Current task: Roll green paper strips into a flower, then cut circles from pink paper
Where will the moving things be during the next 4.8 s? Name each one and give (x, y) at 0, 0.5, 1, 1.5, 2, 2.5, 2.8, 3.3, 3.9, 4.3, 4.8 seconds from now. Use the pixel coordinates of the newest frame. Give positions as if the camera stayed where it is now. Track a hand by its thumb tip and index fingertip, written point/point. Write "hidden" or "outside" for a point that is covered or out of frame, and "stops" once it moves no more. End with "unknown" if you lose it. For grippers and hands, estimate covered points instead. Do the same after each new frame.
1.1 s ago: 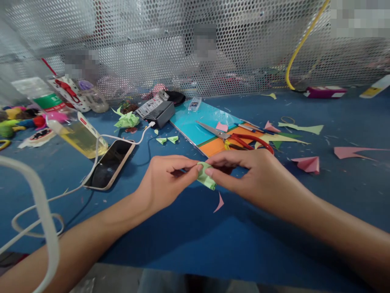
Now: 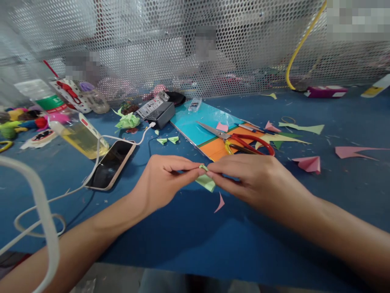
rolled green paper flower: (205, 179) (204, 176) (203, 181) (202, 181) (209, 174) (206, 175) (206, 175) (204, 169) (202, 169) (206, 175) (204, 171)
left hand: (202, 171)/(206, 173) (203, 170)/(201, 172) (205, 178)/(203, 176) (207, 182)/(196, 184) (201, 177)/(205, 177) (198, 175)/(206, 175) (200, 176)/(204, 178) (198, 173)/(196, 168) (200, 176)/(188, 173) (203, 182)/(192, 179) (203, 176)/(188, 174)
right hand: (211, 171)/(210, 182) (214, 168)/(207, 176) (208, 178)/(206, 183) (208, 181)/(207, 190) (212, 167)/(208, 175) (212, 168)/(210, 175) (212, 168)/(209, 177) (237, 167)/(229, 170) (218, 181)/(207, 182) (218, 182)/(222, 186) (219, 178)/(226, 177)

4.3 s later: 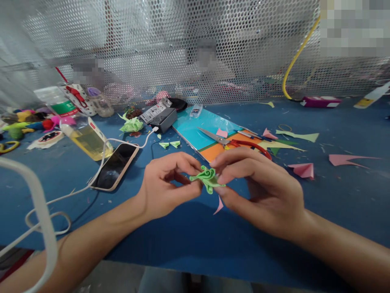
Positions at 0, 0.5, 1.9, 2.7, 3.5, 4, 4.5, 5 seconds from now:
rolled green paper flower: (207, 177) (205, 174) (207, 176) (207, 169) (207, 177) (206, 180) (205, 178) (202, 176)
left hand: (204, 184)/(195, 181) (204, 178)/(191, 176) (201, 185)/(214, 173) (205, 177)/(207, 174) (206, 173)/(206, 172) (205, 173)/(208, 175) (202, 176)/(204, 178) (202, 181)/(201, 183)
right hand: (218, 184)/(221, 187) (218, 180)/(225, 179) (214, 181)/(222, 174) (208, 180)/(217, 173) (210, 168)/(206, 175) (210, 173)/(206, 178) (208, 177)/(205, 183) (207, 180)/(206, 188)

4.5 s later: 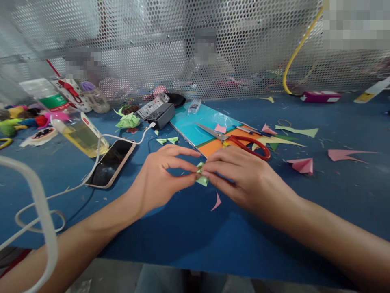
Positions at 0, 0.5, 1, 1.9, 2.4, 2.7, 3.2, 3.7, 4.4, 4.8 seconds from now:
rolled green paper flower: (202, 174) (199, 172) (202, 169) (200, 162) (204, 169) (204, 161) (203, 157) (203, 162) (202, 172) (203, 176)
left hand: (199, 173)/(201, 175) (199, 177)/(198, 180) (199, 175)/(197, 178) (209, 182)/(196, 166) (201, 172)/(199, 170) (195, 163)/(194, 162) (195, 167)/(197, 161) (200, 171)/(197, 156) (198, 171)/(205, 154) (194, 176)/(205, 159)
right hand: (205, 173)/(202, 180) (204, 177)/(203, 184) (207, 176)/(202, 177) (210, 165)/(204, 168) (222, 171)/(209, 180) (227, 155)/(215, 152) (211, 168)/(206, 151) (213, 162)/(203, 156) (209, 167)/(208, 170) (209, 170)/(210, 177)

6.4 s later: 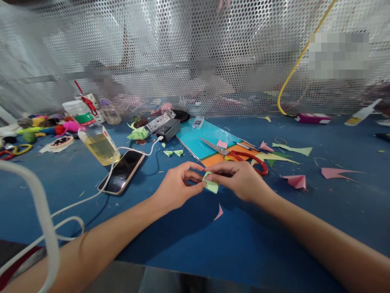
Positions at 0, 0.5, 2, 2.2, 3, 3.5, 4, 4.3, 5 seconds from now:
rolled green paper flower: (211, 183) (211, 184) (214, 174) (214, 172) (213, 180) (214, 174) (215, 175) (214, 177) (210, 182)
small green paper petal: (179, 152) (179, 152) (179, 154) (188, 155) (211, 179) (210, 172) (209, 174) (209, 175) hidden
left hand: (207, 183)/(204, 172) (209, 186)/(208, 182) (184, 150)/(182, 150) (187, 155)/(189, 154) (213, 172)/(212, 170) (213, 169)/(208, 172) (211, 169)/(205, 177) stops
right hand: (206, 176)/(202, 173) (208, 176)/(200, 171) (211, 168)/(211, 172) (213, 165)/(212, 168) (212, 169)/(209, 169) (210, 168)/(209, 165) (210, 167)/(208, 168) (212, 169)/(205, 162) (209, 171)/(204, 167)

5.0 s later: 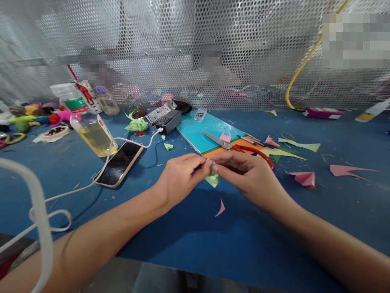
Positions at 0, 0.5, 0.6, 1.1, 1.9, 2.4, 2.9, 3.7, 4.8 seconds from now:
left hand: (212, 163)/(206, 174) (211, 167)/(208, 175) (210, 167)/(208, 176) (208, 168)/(205, 181) (210, 169)/(212, 177) (212, 172)/(214, 162) (213, 174)/(212, 170) (211, 171)/(218, 168) (212, 168)/(217, 166)
right hand: (212, 165)/(206, 160) (215, 166)/(207, 162) (215, 166)/(207, 162) (214, 169)/(206, 165) (217, 169)/(212, 168) (217, 171)/(211, 164) (217, 172)/(216, 170) (217, 172)/(216, 174) (213, 167)/(209, 170)

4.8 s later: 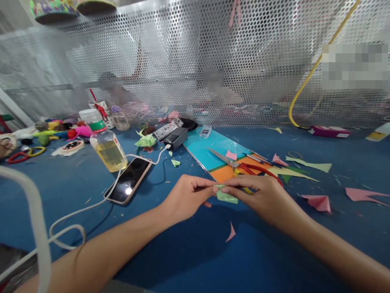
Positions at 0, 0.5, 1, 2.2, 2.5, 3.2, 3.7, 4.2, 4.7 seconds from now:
left hand: (221, 188)/(227, 186) (219, 189)/(222, 190) (224, 195)/(224, 195) (219, 184)/(219, 190) (221, 185)/(222, 184) (221, 190)/(216, 190) (222, 193)/(215, 193) (226, 201)/(217, 195) (215, 198)/(219, 197)
right hand: (223, 187)/(219, 190) (224, 185)/(219, 189) (225, 185)/(223, 193) (225, 182)/(221, 183) (227, 183)/(221, 184) (226, 186)/(222, 193) (227, 189)/(224, 196) (225, 191)/(223, 197) (223, 193)/(218, 192)

